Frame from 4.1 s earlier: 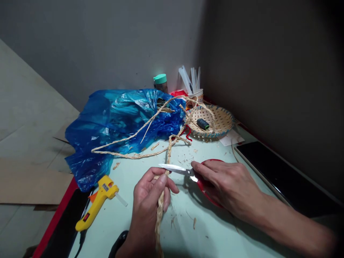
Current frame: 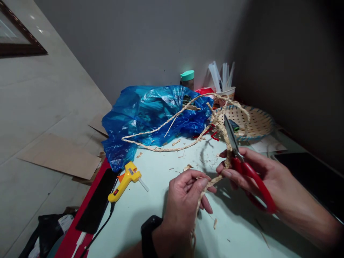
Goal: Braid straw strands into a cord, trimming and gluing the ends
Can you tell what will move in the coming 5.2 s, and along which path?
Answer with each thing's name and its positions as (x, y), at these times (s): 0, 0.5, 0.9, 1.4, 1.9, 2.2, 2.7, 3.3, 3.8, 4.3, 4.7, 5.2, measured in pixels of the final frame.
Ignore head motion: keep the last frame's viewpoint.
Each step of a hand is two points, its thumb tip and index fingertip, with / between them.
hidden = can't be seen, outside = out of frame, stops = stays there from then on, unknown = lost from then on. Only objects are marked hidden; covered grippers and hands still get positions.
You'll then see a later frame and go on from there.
red-handled scissors: (239, 161) (244, 159) (245, 155) (220, 170) (214, 179) (213, 181) (212, 184) (221, 177) (218, 171) (219, 172) (219, 172) (218, 176)
braided straw cord: (216, 179) (218, 176) (220, 175) (193, 163) (190, 162) (190, 163) (188, 162) (190, 163) (195, 152) (194, 152) (196, 154) (198, 156)
left hand: (206, 177)/(209, 181) (206, 178)/(207, 183) (210, 183)/(218, 186) (192, 167)/(193, 165) (194, 172)/(190, 165) (193, 168)/(192, 168) (195, 168)/(197, 170) (193, 166)/(194, 168) (197, 170)/(195, 165) (201, 173)/(197, 167) (196, 172)/(193, 168) (198, 171)/(196, 170)
right hand: (220, 172)/(222, 162) (221, 165)/(227, 156) (225, 161)/(228, 153) (215, 193)/(214, 171) (215, 198)/(210, 183) (219, 195)/(210, 186) (218, 196)/(215, 196) (214, 185)/(216, 184) (226, 181)/(217, 171) (228, 175)/(219, 168) (232, 175)/(223, 172) (229, 177)/(224, 178)

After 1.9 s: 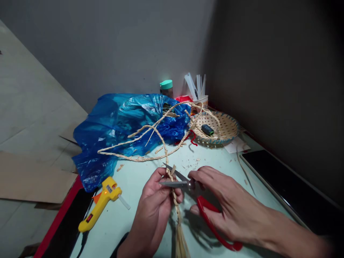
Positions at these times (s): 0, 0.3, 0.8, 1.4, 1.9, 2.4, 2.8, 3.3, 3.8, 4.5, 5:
red-handled scissors: (193, 186) (193, 188) (193, 190) (200, 183) (197, 177) (198, 177) (198, 178) (198, 182) (214, 164) (229, 149) (224, 158)
braided straw cord: (170, 172) (170, 173) (168, 172) (169, 172) (175, 160) (173, 160) (176, 162) (178, 164) (196, 175) (203, 174) (198, 175)
left hand: (174, 182)/(170, 175) (173, 178)/(172, 178) (174, 177)/(176, 180) (172, 176)/(173, 178) (177, 179)/(175, 174) (181, 182)/(177, 175) (177, 181)/(175, 177) (178, 180)/(177, 179) (197, 192)/(194, 186) (194, 191)/(191, 178) (192, 191)/(193, 181)
right hand: (195, 206)/(191, 190) (199, 202)/(190, 194) (198, 203)/(196, 203) (194, 192)/(196, 190) (205, 186)/(196, 176) (206, 180)/(198, 174) (209, 179)/(202, 177) (207, 182)/(203, 183) (199, 175)/(202, 161) (212, 159)/(219, 146) (209, 164)/(213, 149)

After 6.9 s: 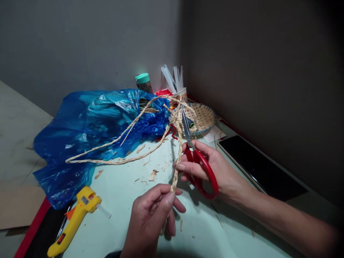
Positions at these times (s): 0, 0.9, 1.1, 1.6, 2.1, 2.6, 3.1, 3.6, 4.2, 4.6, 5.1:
red-handled scissors: (193, 152) (187, 161) (192, 155) (180, 169) (181, 167) (181, 169) (195, 153) (196, 147) (181, 168) (178, 176) (179, 176)
braided straw cord: (177, 171) (175, 173) (178, 173) (157, 157) (158, 155) (156, 160) (174, 170) (182, 172) (160, 165) (155, 161) (155, 159)
left hand: (176, 188)/(181, 195) (173, 187)/(175, 196) (182, 194)/(184, 193) (156, 184)/(159, 171) (156, 184)/(157, 167) (155, 181)/(158, 170) (177, 196)/(174, 189) (175, 190)/(184, 195) (160, 184)/(162, 178) (155, 183)/(156, 172) (158, 183)/(161, 182)
right hand: (175, 168)/(183, 156) (171, 179)/(178, 163) (175, 171)/(182, 156) (188, 179)/(180, 172) (190, 172)/(179, 165) (190, 169)/(179, 165) (175, 168)/(182, 156) (179, 167)/(185, 149) (181, 183)/(178, 173) (187, 183)/(177, 173) (188, 177)/(177, 172)

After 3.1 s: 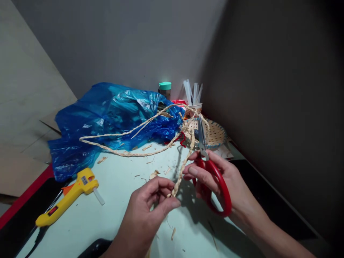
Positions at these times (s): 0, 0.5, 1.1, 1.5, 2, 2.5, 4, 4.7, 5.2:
red-handled scissors: (206, 161) (209, 155) (187, 173) (183, 180) (183, 180) (189, 171) (190, 168) (186, 180) (186, 178)
braided straw cord: (182, 172) (190, 176) (168, 164) (164, 159) (165, 157) (164, 163) (166, 164) (168, 161) (170, 159)
left hand: (179, 198)/(176, 191) (179, 191)/(187, 199) (165, 182)/(167, 178) (160, 180)/(163, 170) (163, 180)/(166, 180) (162, 175)/(164, 167) (164, 181)/(162, 159) (161, 179)/(157, 153) (164, 181)/(162, 159)
right hand: (185, 168)/(191, 161) (189, 169)/(196, 155) (185, 188)/(184, 176) (191, 189)/(182, 177) (193, 183)/(182, 176) (195, 177)/(187, 171) (198, 173)/(190, 168) (194, 189)/(182, 174) (191, 184)/(182, 168)

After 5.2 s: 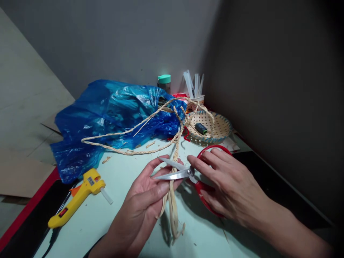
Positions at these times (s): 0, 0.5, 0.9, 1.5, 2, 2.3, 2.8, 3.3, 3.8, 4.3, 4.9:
red-handled scissors: (192, 173) (196, 168) (194, 169) (195, 170) (198, 173) (199, 169) (215, 159) (214, 162) (204, 168) (192, 179) (195, 182)
braided straw cord: (176, 156) (180, 154) (168, 162) (170, 156) (170, 156) (171, 153) (176, 162) (170, 162) (173, 165) (169, 158) (167, 160)
left hand: (172, 179)/(166, 156) (183, 186)/(178, 169) (168, 174)/(170, 171) (171, 178)/(174, 178) (175, 179)/(174, 172) (170, 177)/(169, 167) (176, 180)/(179, 171) (170, 175)/(176, 174) (176, 183)/(178, 172) (171, 181)/(169, 167) (166, 178)/(163, 164)
right hand: (198, 180)/(188, 163) (200, 175)/(191, 160) (202, 175)/(190, 161) (203, 177)/(191, 159) (206, 172)/(195, 168) (203, 171)/(194, 169) (191, 167)/(193, 165) (193, 169)/(193, 165) (188, 185)/(190, 175) (196, 188)/(190, 182) (200, 178)/(192, 179)

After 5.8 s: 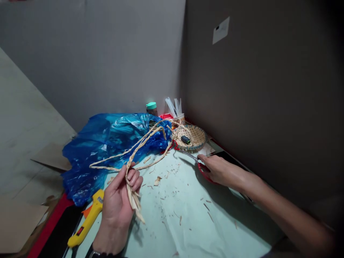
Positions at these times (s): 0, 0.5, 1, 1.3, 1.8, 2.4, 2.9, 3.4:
braided straw cord: (133, 156) (121, 151) (127, 154) (128, 154) (131, 154) (134, 158) (132, 153) (134, 153)
left hand: (127, 168)/(133, 167) (117, 164)/(124, 161) (123, 165)/(130, 163) (123, 165)/(131, 164) (126, 166)/(133, 165) (130, 166)/(138, 166) (128, 166)/(134, 164) (128, 166)/(134, 166)
right hand: (200, 170)/(200, 164) (184, 168)/(185, 165) (164, 190)/(157, 176) (160, 168)/(157, 159) (166, 165)/(163, 155) (162, 195)/(154, 182) (150, 168)/(147, 162) (153, 162)/(151, 156)

